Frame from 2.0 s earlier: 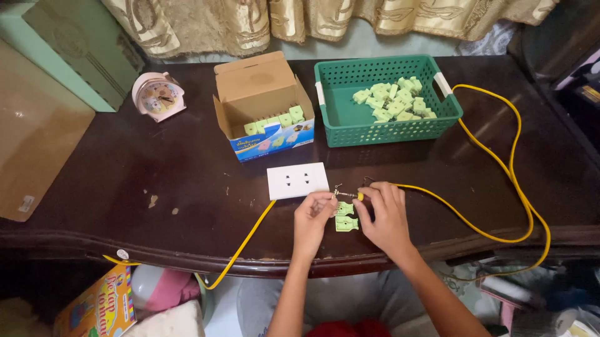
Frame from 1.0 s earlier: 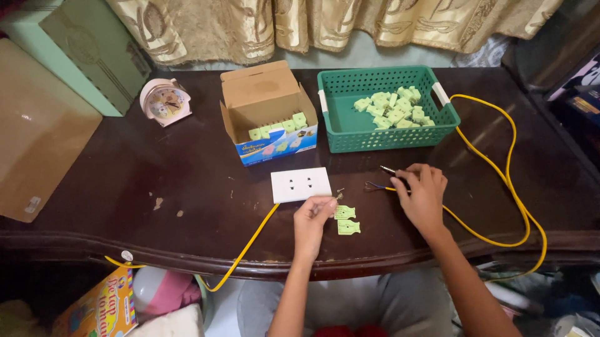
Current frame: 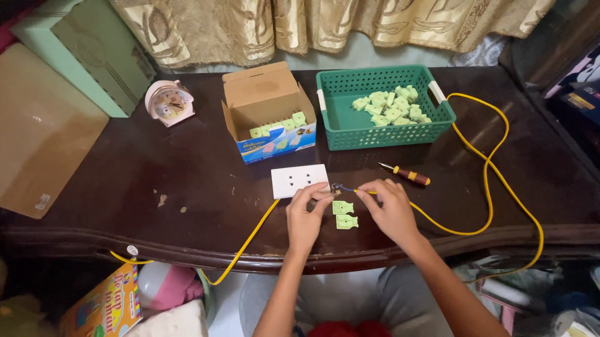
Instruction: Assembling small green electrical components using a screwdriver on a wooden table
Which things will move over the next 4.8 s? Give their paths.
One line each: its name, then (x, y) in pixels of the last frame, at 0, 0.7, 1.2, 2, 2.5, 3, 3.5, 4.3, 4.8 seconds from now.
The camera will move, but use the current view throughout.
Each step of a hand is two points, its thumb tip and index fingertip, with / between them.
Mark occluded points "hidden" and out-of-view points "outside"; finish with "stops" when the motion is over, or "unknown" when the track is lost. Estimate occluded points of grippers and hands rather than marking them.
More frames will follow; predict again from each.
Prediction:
metal plug prong: (335, 191) (334, 196) (333, 198) (330, 200) (330, 203) (331, 207) stops
left hand: (332, 198)/(327, 184) (321, 203)/(318, 199) (320, 206)/(315, 202) (317, 204)/(312, 207) (322, 209)/(320, 205) (328, 209)/(327, 199) (325, 205)/(326, 202) (327, 204)/(331, 206) (327, 208)/(330, 211)
right hand: (359, 195)/(360, 191) (365, 196)/(366, 194) (364, 198)/(364, 197) (365, 199)/(365, 197) (362, 205)/(361, 202) (357, 211)/(355, 211) (359, 213)/(358, 212) (363, 210)/(365, 209) (362, 210)/(364, 210)

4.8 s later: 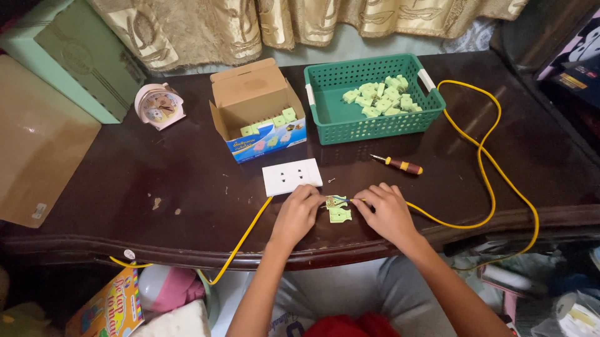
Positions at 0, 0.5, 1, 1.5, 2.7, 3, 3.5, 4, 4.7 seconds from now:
light green plug casing half: (336, 201) (338, 202) (336, 201) (336, 201) (341, 202) (339, 192) (347, 187) (348, 185) (339, 189)
light green plug casing half: (339, 215) (339, 215) (339, 219) (335, 218) (341, 199) (340, 189) (348, 184) (349, 182) (341, 186)
metal plug prong: (326, 199) (325, 199) (324, 199) (323, 199) hidden hidden (336, 177) (338, 175) (330, 179)
left hand: (320, 201)/(323, 204) (332, 208)/(333, 199) (337, 223)/(332, 211) (334, 228)/(335, 218) (337, 205)/(336, 197) (333, 196)/(325, 181) (337, 195)/(327, 184) (333, 196)/(327, 187) (337, 192)/(332, 194)
right hand: (354, 202)/(356, 202) (354, 202)/(356, 202) (354, 202)/(356, 201) (354, 202)/(356, 201) (344, 210)/(340, 196) (342, 198)/(342, 191) (351, 193)/(354, 187) (351, 191)/(357, 185) (342, 197)/(339, 193)

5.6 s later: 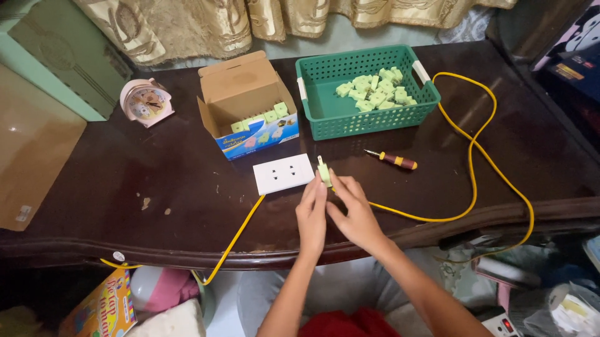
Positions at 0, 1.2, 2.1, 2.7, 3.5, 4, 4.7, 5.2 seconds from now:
red and yellow screwdriver: (393, 159) (393, 159) (393, 159) (382, 159) (350, 183) (348, 185) (351, 187) (353, 195)
light green plug casing half: (323, 175) (311, 172) (321, 177) (316, 178) (313, 178) (314, 177) (320, 178) (325, 179)
light green plug casing half: (326, 174) (313, 171) (322, 176) (317, 177) (315, 177) (316, 176) (324, 179) (328, 180)
metal plug prong: (320, 161) (306, 162) (314, 165) (310, 164) (309, 164) (312, 163) (325, 166) (331, 168)
right hand: (328, 204)/(329, 171) (325, 168)/(328, 168) (322, 179)/(327, 171) (375, 168)/(382, 155) (338, 191)/(345, 180) (336, 192)/(342, 183) (345, 183)/(344, 191) (343, 198)/(354, 191)

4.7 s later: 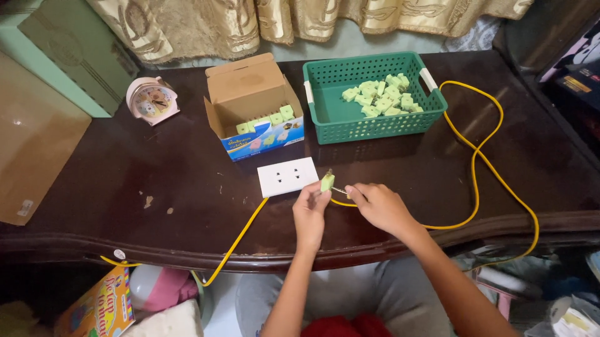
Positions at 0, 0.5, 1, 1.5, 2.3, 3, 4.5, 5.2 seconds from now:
red and yellow screwdriver: (356, 195) (358, 202) (358, 199) (360, 204) (358, 206) (356, 204) (363, 215) (364, 216)
metal plug prong: (330, 172) (337, 174) (338, 175) (340, 175) (340, 176) stops
left hand: (329, 191)/(327, 182) (335, 192)/(332, 186) (335, 194)/(334, 188) stops
right hand: (350, 190)/(349, 198) (348, 205)/(359, 198) (351, 197)/(352, 194) (351, 203)/(357, 199) (349, 206)/(357, 196) (352, 202)/(363, 191) (351, 193)/(348, 213) (357, 196)/(343, 214)

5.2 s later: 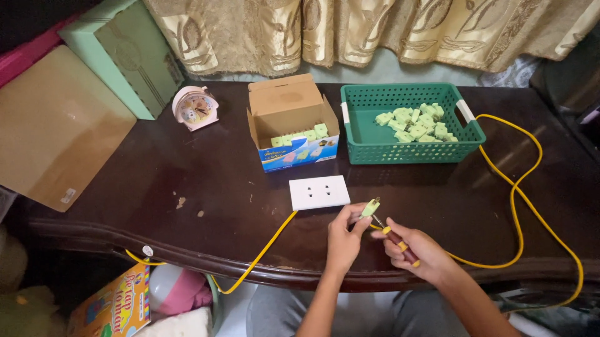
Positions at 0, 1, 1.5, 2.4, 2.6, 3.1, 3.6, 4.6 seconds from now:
red and yellow screwdriver: (397, 241) (394, 244) (394, 240) (389, 244) (390, 244) (393, 245) (430, 199) (436, 203)
light green plug casing half: (369, 208) (369, 209) (367, 209) (365, 208) (366, 208) (364, 208) (353, 209) (354, 186)
light green plug casing half: (371, 210) (370, 210) (369, 211) (367, 210) (368, 209) (367, 209) (355, 208) (356, 185)
metal plug prong: (378, 199) (378, 201) (376, 201) (374, 201) (374, 201) (369, 199) (351, 195) hidden
left hand: (369, 218)/(370, 209) (367, 218)/(370, 208) (364, 218)/(366, 208) (364, 217)/(365, 206) (364, 217)/(365, 205) (363, 218)/(362, 207) (356, 211)/(351, 198) (344, 212)/(296, 185)
right hand: (387, 220)/(372, 237) (381, 226)/(387, 240) (384, 222)/(375, 236) (377, 218)/(374, 235) (380, 218)/(374, 237) (384, 219)/(373, 236) (421, 200)/(428, 195) (350, 187)/(356, 180)

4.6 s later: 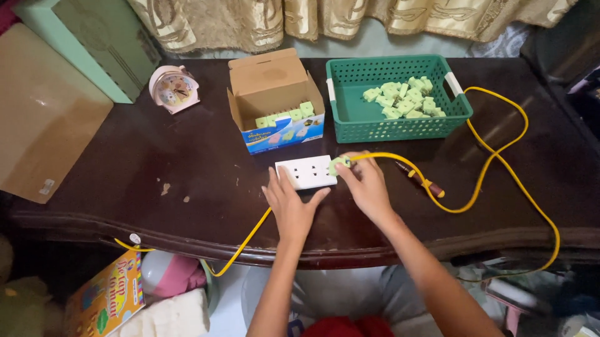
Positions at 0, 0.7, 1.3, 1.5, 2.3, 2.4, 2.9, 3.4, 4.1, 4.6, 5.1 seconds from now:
yellow electrical cable: (494, 154) (482, 141) stops
light green plug casing half: (338, 166) (318, 161) (316, 164) stops
light green plug casing half: (340, 165) (320, 161) (320, 164) stops
right hand: (335, 167)/(341, 159) (312, 167)/(319, 158) (309, 173)/(318, 160) stops

